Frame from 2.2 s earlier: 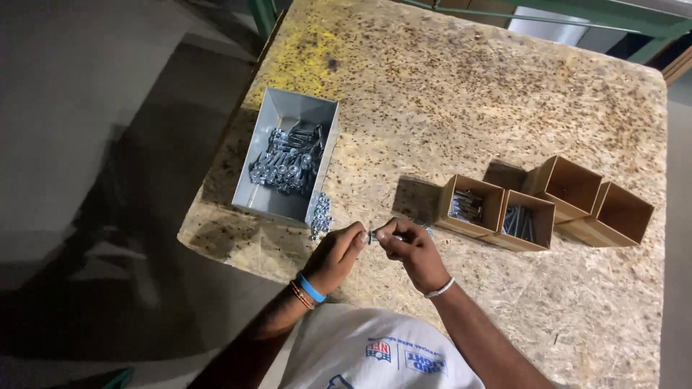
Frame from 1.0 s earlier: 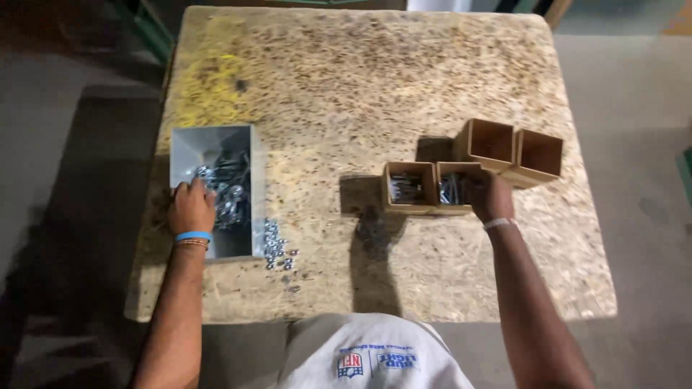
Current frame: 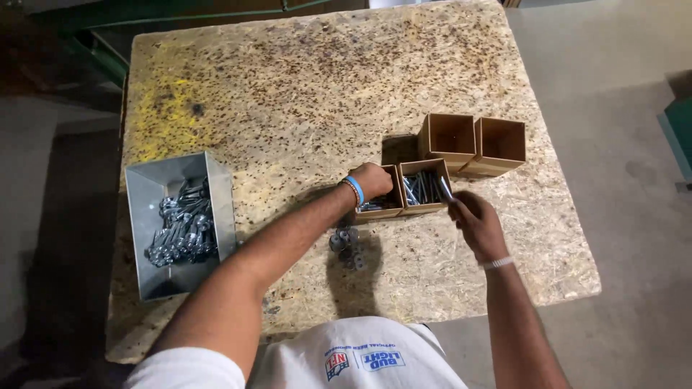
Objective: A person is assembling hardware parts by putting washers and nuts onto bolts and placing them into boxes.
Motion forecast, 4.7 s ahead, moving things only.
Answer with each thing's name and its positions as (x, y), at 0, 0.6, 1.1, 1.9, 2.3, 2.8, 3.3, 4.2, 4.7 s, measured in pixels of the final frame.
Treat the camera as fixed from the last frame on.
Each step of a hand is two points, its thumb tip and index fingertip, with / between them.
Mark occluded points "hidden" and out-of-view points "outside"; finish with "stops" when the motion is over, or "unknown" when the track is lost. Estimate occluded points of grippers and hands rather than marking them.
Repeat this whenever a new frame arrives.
steel bolt: (446, 190) (418, 229) (378, 253) (392, 270) (363, 272) (343, 270) (345, 269) (361, 271) (359, 261)
steel sleeve tube: hidden (358, 207) (333, 262) hidden hidden hidden hidden hidden hidden
left hand: (382, 180)/(381, 190) (345, 214)/(345, 203) (329, 268)/(330, 256) (337, 248)/(332, 248) (339, 268)/(341, 263) (281, 275)/(274, 273) (274, 270)/(273, 269) (329, 281)/(330, 270) (324, 273)/(330, 264)
right hand: (448, 201)/(443, 200) (416, 229)/(412, 224) (379, 249)/(378, 251) (393, 265)/(388, 266) (359, 265)/(358, 267) (341, 266)/(342, 271) (349, 267)/(343, 265) (346, 273)/(347, 271) (346, 261)/(344, 261)

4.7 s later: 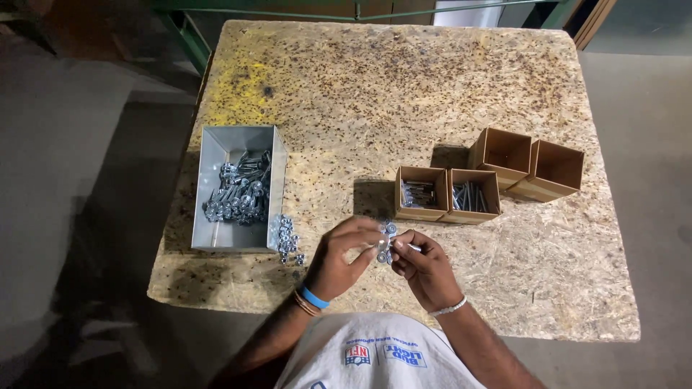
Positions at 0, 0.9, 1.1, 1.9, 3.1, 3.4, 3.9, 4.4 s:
steel bolt: (407, 245) (370, 245) (346, 256) (221, 182) hidden hidden hidden hidden
steel hex nut: (382, 244) (345, 249) hidden hidden hidden hidden hidden hidden
steel bolt: hidden hidden hidden hidden (506, 213) (477, 215) (432, 237) (408, 246)
steel sleeve tube: hidden hidden hidden hidden hidden (421, 188) (381, 227) (384, 242)
left hand: (378, 245)/(385, 237) (343, 243)/(344, 255) (332, 255)/(331, 262) (246, 203)/(244, 200) (410, 202)/(427, 194) (430, 177)/(432, 174) (399, 236)/(400, 203) (394, 248)/(405, 222)
right hand: (394, 242)/(392, 243) (358, 246)/(361, 248) (350, 249)/(356, 257) (483, 184)/(486, 179) (518, 217)/(510, 218) (489, 220)/(482, 213) (429, 238)/(427, 234) (418, 250)/(415, 248)

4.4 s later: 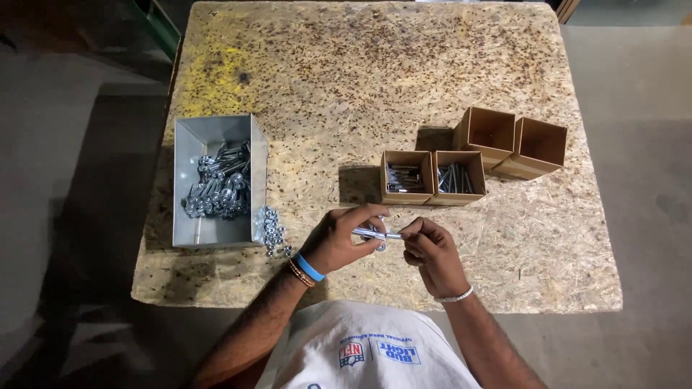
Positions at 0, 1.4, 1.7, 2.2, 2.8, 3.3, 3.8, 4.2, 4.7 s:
steel bolt: (394, 236) (381, 239) (364, 234) (367, 234) (369, 242) (374, 239) (375, 236) stops
flat steel washer: hidden (367, 229) (355, 227) (357, 228) (352, 241) (358, 239) (360, 235) stops
steel hex nut: hidden hidden hidden hidden (342, 242) (347, 239) (350, 236) stops
left hand: (379, 239)/(389, 212) (363, 230)/(366, 223) (335, 246)/(336, 240) (281, 252)/(282, 245) (347, 246)/(342, 235) (352, 245)/(346, 235) (349, 239)/(351, 234) (346, 236)/(347, 222) (340, 234)/(349, 225)
right hand: (404, 239)/(401, 237) (376, 232)/(378, 236) (360, 227)/(360, 234) (363, 230)/(363, 235) (362, 239)/(364, 242) (367, 236)/(369, 240) (368, 232)/(371, 237) stops

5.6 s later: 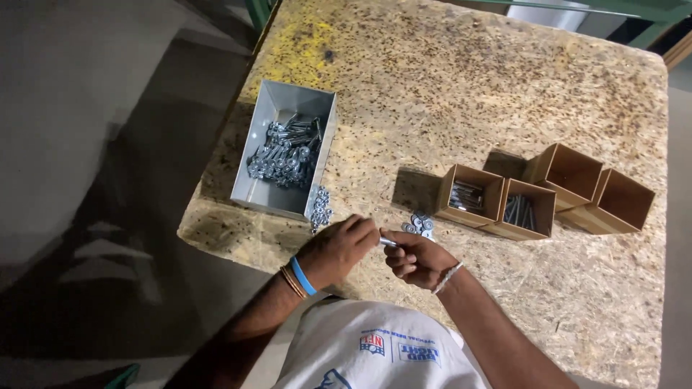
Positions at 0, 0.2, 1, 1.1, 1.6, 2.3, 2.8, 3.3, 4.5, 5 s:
steel bolt: (387, 242) (371, 228) hidden hidden hidden hidden hidden hidden hidden hidden
steel bolt: hidden hidden hidden hidden hidden (537, 232) (485, 249) (461, 262) (438, 253) (424, 249)
steel sleeve tube: hidden hidden hidden hidden hidden (483, 193) (448, 231) hidden hidden hidden
left hand: (367, 242)/(371, 243) (354, 226)/(360, 219) (335, 167)/(339, 170) (370, 174)/(375, 180) (462, 205)/(460, 202) (471, 196)/(477, 190) (440, 230)/(442, 222) (423, 239)/(419, 230) (432, 256)/(445, 240) (413, 255)/(428, 228)
right hand: (388, 237)/(383, 238) (380, 218)/(371, 229) (517, 204)/(516, 203) (516, 205)/(514, 206) (518, 207)/(516, 212) (547, 241)/(540, 233) (481, 250)/(483, 246) (457, 264)/(456, 262) (436, 254)/(438, 253) (417, 245)/(420, 248)

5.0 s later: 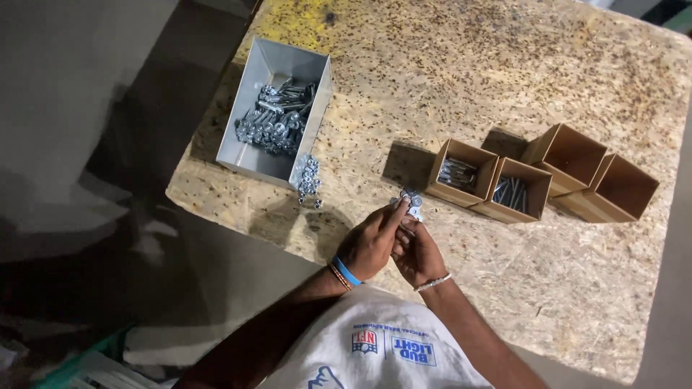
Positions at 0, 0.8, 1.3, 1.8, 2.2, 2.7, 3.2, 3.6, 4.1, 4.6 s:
steel bolt: (409, 225) (392, 237) (413, 242) (432, 241) (430, 235) (404, 229) (360, 212) (258, 107) hidden hidden
flat steel washer: hidden (389, 230) (395, 234) (413, 232) (413, 227) (386, 224) hidden hidden hidden hidden
steel hex nut: hidden hidden (387, 233) (414, 233) (414, 228) (381, 223) hidden hidden hidden hidden
left hand: (394, 229)/(410, 202) (338, 214)/(338, 207) (388, 235)/(394, 224) (414, 233)/(416, 219) (396, 230)/(415, 229) (382, 214)/(372, 230) (347, 208)/(352, 201) (264, 113)/(262, 109) (428, 157)/(426, 155) (460, 191)/(459, 190)
right hand: (402, 221)/(405, 224) (395, 239)/(398, 238) (397, 238)/(401, 235) (415, 239)/(416, 235) (414, 234)/(415, 230) (388, 226)/(391, 222) (365, 201)/(363, 203) (514, 182)/(523, 179) (498, 190)/(501, 191) (540, 197)/(542, 202)

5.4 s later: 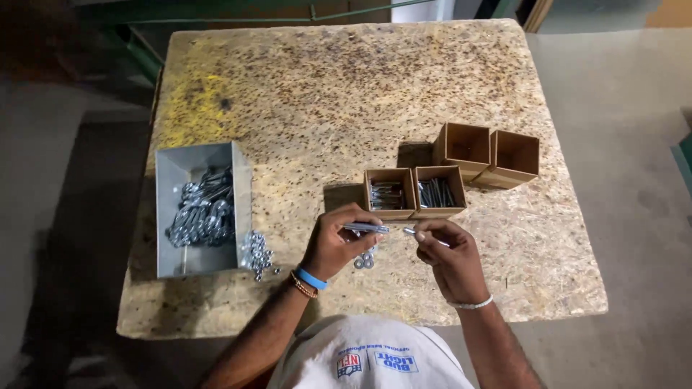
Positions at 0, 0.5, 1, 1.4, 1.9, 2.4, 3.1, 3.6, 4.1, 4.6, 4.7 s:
steel bolt: (425, 237) (395, 261) (412, 263) (421, 271) (410, 266) (397, 259) (383, 251) (376, 258) (396, 265) stops
steel sleeve tube: (365, 228) (366, 262) hidden hidden hidden hidden hidden hidden hidden hidden hidden
flat steel washer: hidden hidden hidden hidden hidden (363, 236) (377, 244) (371, 254) (376, 263) stops
left hand: (382, 233)/(382, 222) (388, 269)/(389, 257) (354, 234)/(350, 232) (352, 239)/(346, 238) (350, 240)/(340, 234) (361, 241)/(360, 237) (311, 263)/(307, 256) (290, 261)/(285, 262) (369, 272)/(369, 257) (373, 270)/(378, 260) (374, 274)/(378, 254)
right hand: (417, 235)/(417, 227) (399, 253)/(396, 252) (411, 257)/(412, 263) (420, 264)/(426, 271) (409, 263)/(406, 259) (394, 255)/(399, 258) (380, 246)/(382, 247) (379, 255)/(383, 256) (383, 266)/(386, 264) (384, 262)/(388, 261) (383, 260)/(386, 259)

